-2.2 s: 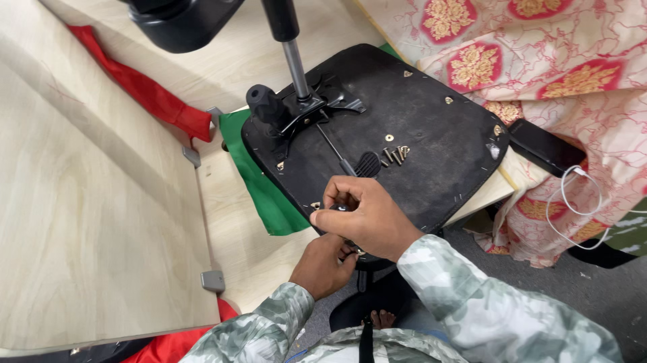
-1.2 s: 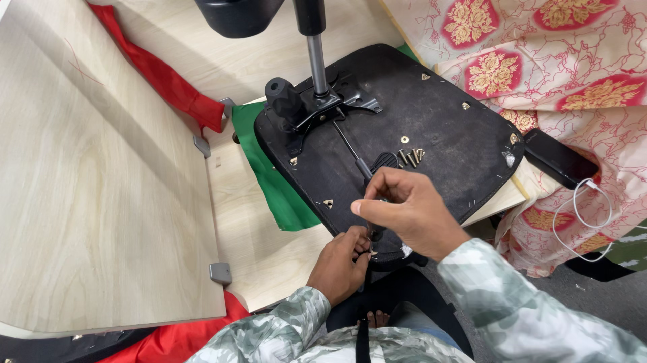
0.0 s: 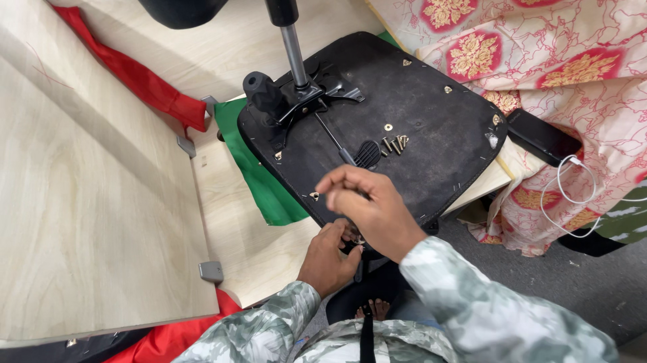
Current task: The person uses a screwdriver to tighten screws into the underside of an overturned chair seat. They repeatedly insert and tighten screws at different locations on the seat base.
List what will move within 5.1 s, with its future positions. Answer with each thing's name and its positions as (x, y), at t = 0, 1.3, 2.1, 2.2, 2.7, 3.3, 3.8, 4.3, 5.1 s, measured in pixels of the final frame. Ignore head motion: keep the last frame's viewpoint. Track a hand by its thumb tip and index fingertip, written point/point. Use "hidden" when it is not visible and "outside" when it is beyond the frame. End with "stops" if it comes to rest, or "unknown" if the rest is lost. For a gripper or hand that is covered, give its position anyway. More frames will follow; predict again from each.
black-handled screwdriver: (352, 214) (352, 207) (366, 200) (368, 200) (350, 209) (353, 198) (349, 220) (358, 199) (363, 201)
left hand: (361, 248)/(354, 229) (362, 247)/(356, 221) (356, 247)/(356, 235) (355, 246)/(358, 237) (355, 249)/(354, 243) (359, 243)/(359, 233) (357, 250)/(356, 240) stops
right hand: (332, 194)/(319, 193) (339, 166)/(342, 196) (343, 185)/(336, 199) (342, 175)/(346, 202) (325, 210)/(330, 211) (320, 179)/(332, 207) (331, 202)/(324, 217) (336, 176)/(340, 198) (340, 185)/(349, 186)

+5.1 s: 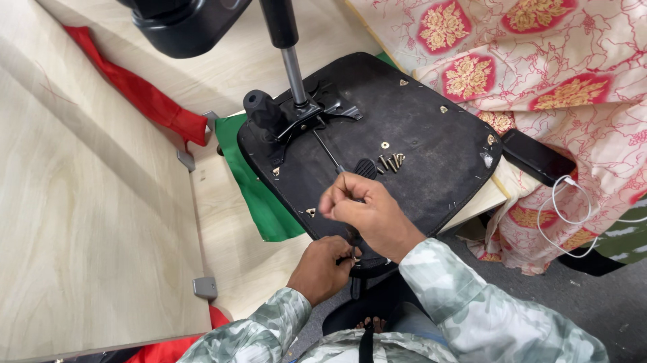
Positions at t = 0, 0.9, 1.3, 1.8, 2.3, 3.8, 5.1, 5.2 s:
black-handled screwdriver: (353, 222) (356, 228) (356, 218) (343, 234) (344, 228) (336, 245) (421, 186) (418, 186)
left hand: (350, 260)/(352, 259) (347, 267)/(346, 258) (349, 262)/(346, 253) (349, 265)/(348, 256) (351, 261)/(354, 257) (352, 259)/(354, 253) (373, 207)/(370, 204) (356, 213)/(354, 211)
right hand: (331, 206)/(339, 207) (343, 202)/(353, 210) (347, 185)/(346, 212) (321, 220)/(319, 229) (319, 213)/(311, 223) (323, 263)/(320, 252) (411, 152)/(414, 159) (406, 152)/(408, 159)

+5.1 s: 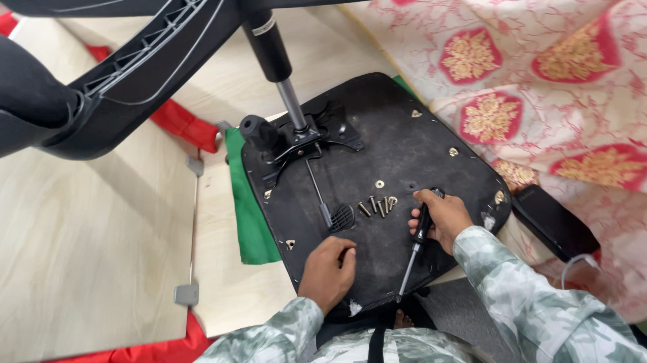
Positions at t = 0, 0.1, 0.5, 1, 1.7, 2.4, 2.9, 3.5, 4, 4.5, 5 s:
black-handled screwdriver: (420, 234) (417, 232) (421, 229) (392, 186) (353, 169) (303, 202) (318, 186) (289, 221) (272, 213) stops
brass-coloured screw: (373, 205) (373, 205) (373, 205) (380, 204) (336, 226) (290, 249) (295, 251) (294, 246) (298, 246) stops
left hand: (351, 250)/(352, 245) (334, 251)/(334, 247) (326, 207)/(313, 197) (320, 215)/(325, 210) (305, 222)/(309, 219) (297, 251)/(300, 244) (303, 254)/(305, 249) (302, 247)/(302, 244) (307, 249)/(307, 246) stops
right hand: (417, 193)/(420, 202) (412, 192)/(414, 199) (410, 196)/(410, 201) (387, 193)/(393, 198) (352, 180)/(363, 166) (289, 207)/(306, 205) (295, 176)/(311, 195) (297, 170)/(286, 194) (275, 176)/(267, 199) (276, 188)/(267, 207) (276, 179)/(266, 198)

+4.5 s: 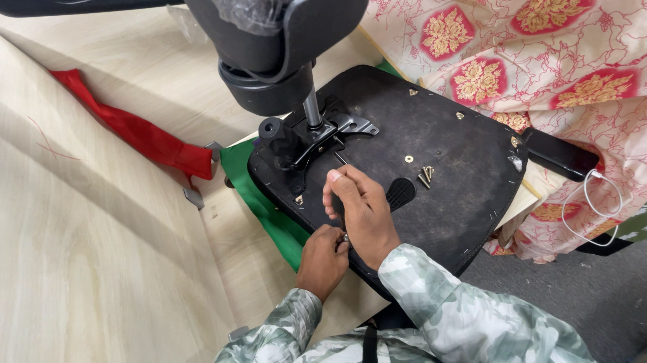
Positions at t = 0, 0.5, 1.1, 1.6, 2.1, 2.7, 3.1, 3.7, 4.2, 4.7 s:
black-handled screwdriver: (339, 206) (338, 201) (332, 200) (326, 202) (324, 202) (316, 204) (329, 199) (340, 195) (335, 203) (333, 207)
right hand: (335, 173)/(328, 197) (335, 162)/(326, 188) (326, 168)/(321, 193) (320, 171)/(316, 195) (317, 171)/(315, 196) (299, 184)/(291, 194) (325, 169)/(313, 188) (316, 178)/(322, 183) (318, 164)/(322, 192) (314, 182)/(320, 190)

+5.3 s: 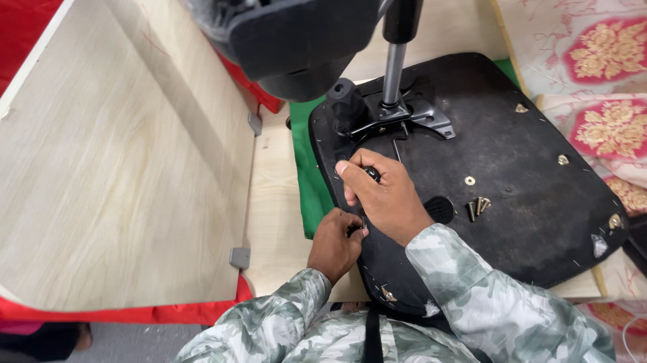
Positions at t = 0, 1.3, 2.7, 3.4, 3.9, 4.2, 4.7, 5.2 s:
black-handled screwdriver: (368, 184) (361, 185) (359, 190) (349, 196) (343, 193) (350, 197) (357, 188) (355, 197)
right hand: (342, 168)/(349, 186) (341, 176)/(340, 182) (336, 192)/(338, 189) (344, 171)/(330, 191) (321, 194)/(340, 194) (332, 197)/(349, 190) (355, 163)/(340, 176) (337, 197)/(352, 194)

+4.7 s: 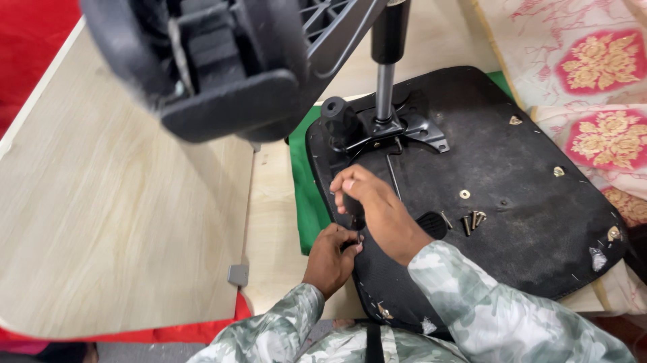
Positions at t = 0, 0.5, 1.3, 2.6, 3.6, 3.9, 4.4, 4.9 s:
black-handled screwdriver: (353, 207) (352, 215) (348, 207) (359, 213) (350, 216) (356, 219) (344, 211) (344, 220)
right hand: (350, 181)/(336, 194) (334, 215)/(348, 212) (330, 195)/(323, 206) (342, 198)/(339, 204) (347, 190)/(331, 203) (334, 195)/(344, 201) (324, 196)/(323, 215) (336, 196)/(324, 207)

